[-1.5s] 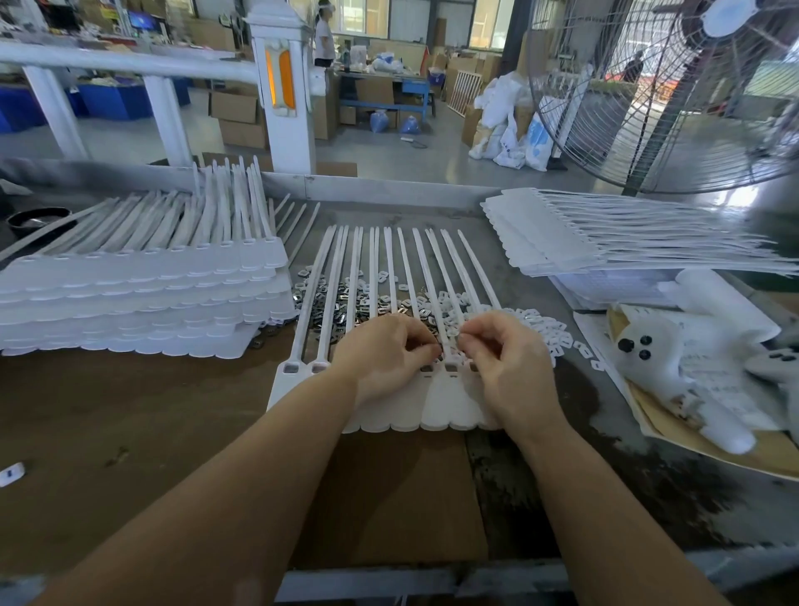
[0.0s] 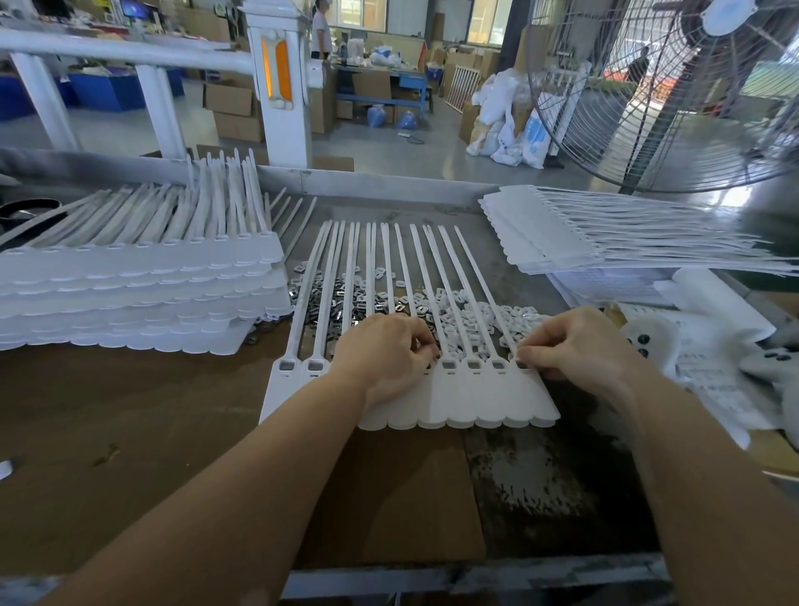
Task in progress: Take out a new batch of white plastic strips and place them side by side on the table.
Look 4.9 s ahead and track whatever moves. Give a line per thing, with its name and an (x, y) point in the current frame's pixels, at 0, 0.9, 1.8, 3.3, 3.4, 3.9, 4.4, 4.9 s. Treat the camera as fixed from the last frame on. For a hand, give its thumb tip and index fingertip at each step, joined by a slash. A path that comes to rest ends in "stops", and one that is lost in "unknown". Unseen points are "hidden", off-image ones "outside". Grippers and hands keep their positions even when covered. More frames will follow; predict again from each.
sheet of white plastic seal strips: (418, 387) (383, 374) stops
left hand: (436, 339)/(436, 338) (327, 311)/(337, 308) (379, 319)/(390, 310) (291, 323)/(307, 324) (278, 322)/(295, 324) (267, 326)/(280, 324) (388, 335)/(399, 331) (391, 336)/(402, 334)
right hand: (514, 356)/(514, 357) (458, 325)/(445, 324) (431, 317)/(427, 317) (471, 316)/(457, 311) (468, 321)/(451, 314) (461, 326)/(443, 321) (459, 315)/(446, 310) (430, 319)/(429, 319)

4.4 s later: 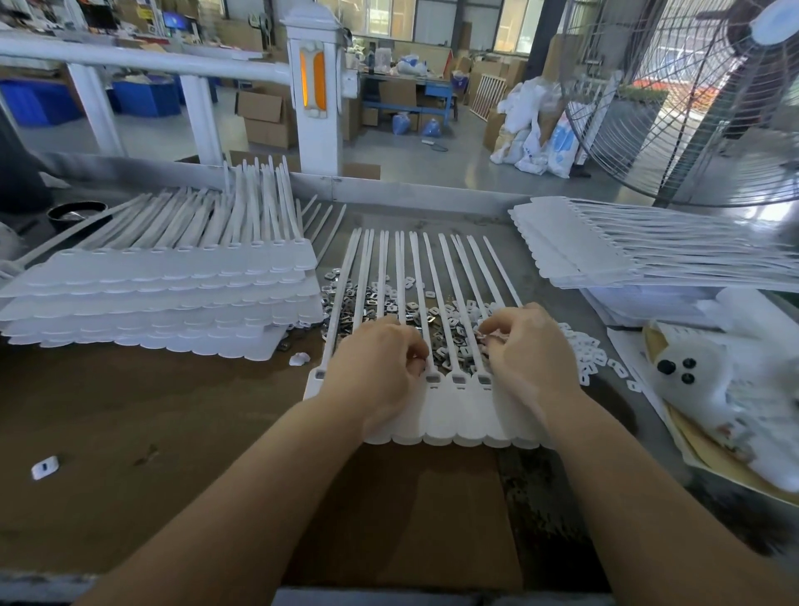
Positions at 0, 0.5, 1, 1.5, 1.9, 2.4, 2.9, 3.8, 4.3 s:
small white plastic cap: hidden hidden (425, 330) (370, 339) (340, 356) (324, 373) stops
left hand: (419, 347)/(430, 343) (423, 348)/(433, 347) (425, 337)/(424, 330) (371, 341)/(374, 338) (336, 351)/(342, 356) (331, 370)/(332, 362) (334, 373)/(325, 361) (448, 362)/(449, 335) (449, 361)/(450, 338)
right hand: (492, 329)/(478, 324) (462, 333)/(460, 332) (431, 335)/(419, 330) (445, 352)/(434, 347) (442, 353)/(434, 351) (441, 353)/(434, 351) (440, 353)/(432, 352) (492, 323)/(481, 320) (493, 329)/(472, 313)

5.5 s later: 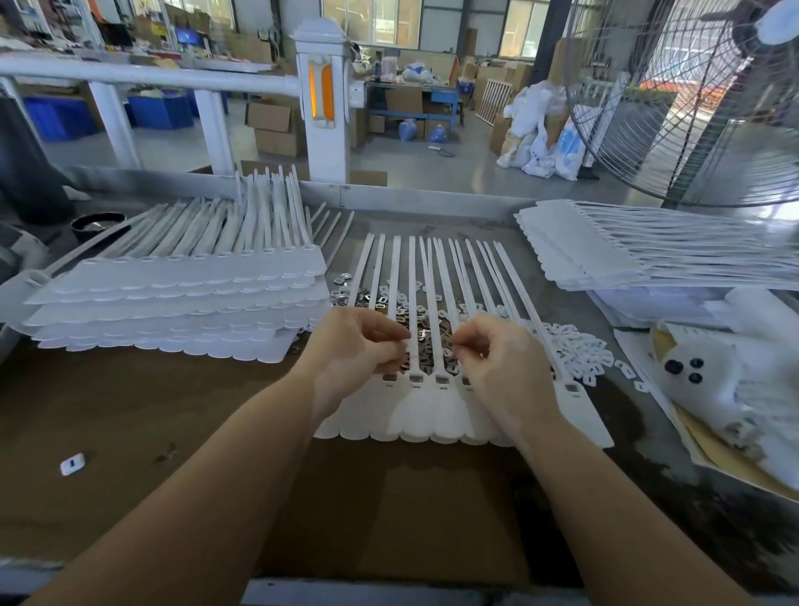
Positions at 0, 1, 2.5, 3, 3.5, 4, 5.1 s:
small white plastic cap: (407, 342) (364, 370) hidden hidden hidden hidden hidden
small white plastic cap: hidden hidden hidden hidden hidden (448, 338) (395, 364)
left hand: (405, 347)/(414, 338) (368, 362)/(371, 362) (400, 332)/(407, 327) (450, 364)/(454, 338) (450, 362)/(453, 338) (433, 340)/(440, 323) (398, 356)/(404, 358)
right hand: (460, 342)/(449, 339) (456, 350)/(448, 347) (457, 350)/(447, 345) (502, 322)/(490, 316) (494, 321)/(482, 322) (448, 336)/(445, 330) (454, 353)/(445, 350)

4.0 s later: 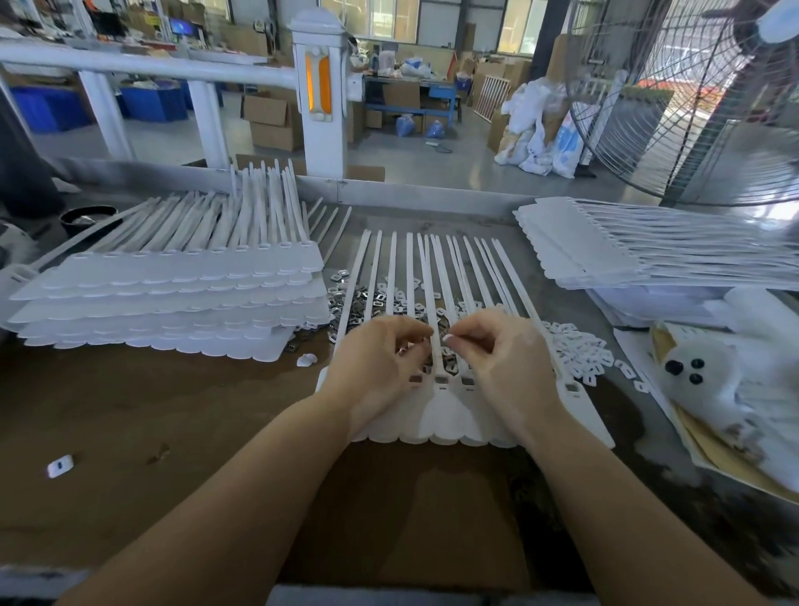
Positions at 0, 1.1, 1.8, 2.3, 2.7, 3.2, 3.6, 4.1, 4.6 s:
sheet of white plastic seal strips: (442, 397) (438, 395) (439, 395) (440, 396) (449, 397) (459, 397) stops
small white plastic cap: (447, 337) (393, 364) (390, 373) (391, 375) hidden hidden hidden hidden hidden
left hand: (432, 339)/(440, 322) (397, 356)/(402, 358) (396, 363)/(398, 366) (398, 373)/(389, 357) (452, 351)/(458, 328) (460, 362)/(459, 341) stops
right hand: (448, 336)/(444, 329) (453, 353)/(444, 349) (452, 354)/(443, 351) (452, 354)/(443, 350) (464, 338)/(451, 333) (499, 330)/(479, 318) (499, 329)/(484, 322) (494, 342)/(482, 339) (487, 342)/(476, 339)

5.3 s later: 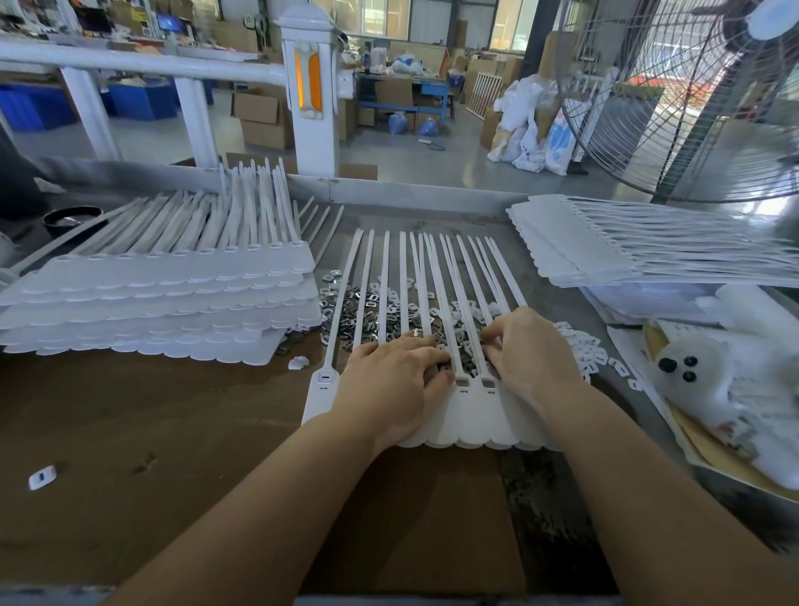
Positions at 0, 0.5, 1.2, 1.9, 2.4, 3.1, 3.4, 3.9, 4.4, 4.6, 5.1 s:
sheet of white plastic seal strips: (453, 397) (453, 398) (432, 397) (425, 399) (425, 401) (433, 396) stops
small white plastic cap: hidden hidden (428, 346) (404, 372) (405, 376) stops
small white plastic cap: hidden hidden hidden hidden hidden hidden hidden hidden (464, 338) (452, 348) (434, 371)
left hand: (453, 363)/(453, 342) (454, 362)/(454, 341) (400, 324)/(410, 320) (344, 339)/(356, 325) (339, 334)/(356, 325) (332, 335)/(358, 330) stops
right hand: (490, 338)/(479, 330) (502, 310)/(497, 308) (431, 343)/(419, 338) (402, 364)/(395, 366) (402, 374)/(405, 366) (466, 327)/(450, 322) (518, 345)/(509, 326) (526, 332)/(510, 325) (471, 331)/(455, 326) (455, 343)/(442, 336) (437, 363)/(426, 365)

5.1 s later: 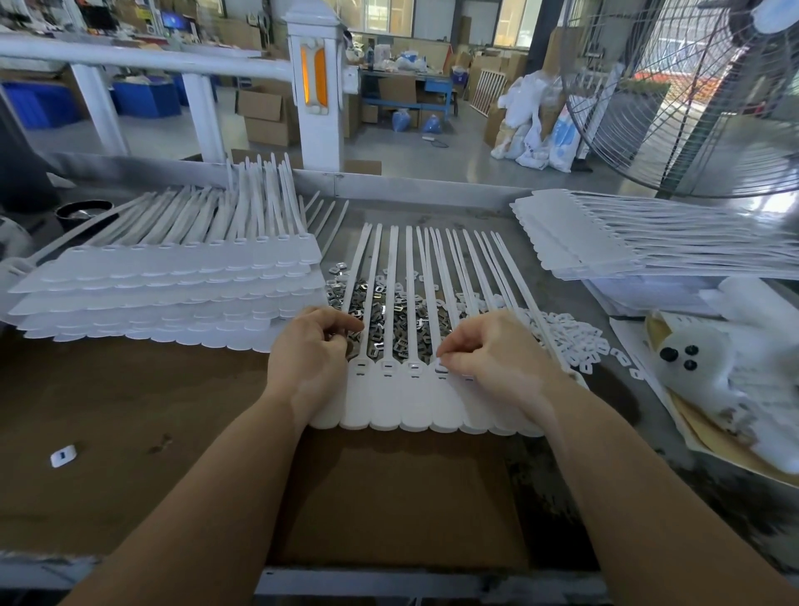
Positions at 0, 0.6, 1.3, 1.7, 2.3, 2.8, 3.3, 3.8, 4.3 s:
small white plastic cap: hidden hidden hidden hidden hidden hidden hidden (492, 324) (462, 358)
right hand: (441, 351)/(431, 354) (441, 358)/(434, 355) (439, 361)/(429, 359) (437, 365)/(437, 359) (516, 319)/(502, 318) (521, 333)/(508, 326) (514, 329)/(504, 330) (497, 317)/(487, 313) (462, 348)/(450, 349)

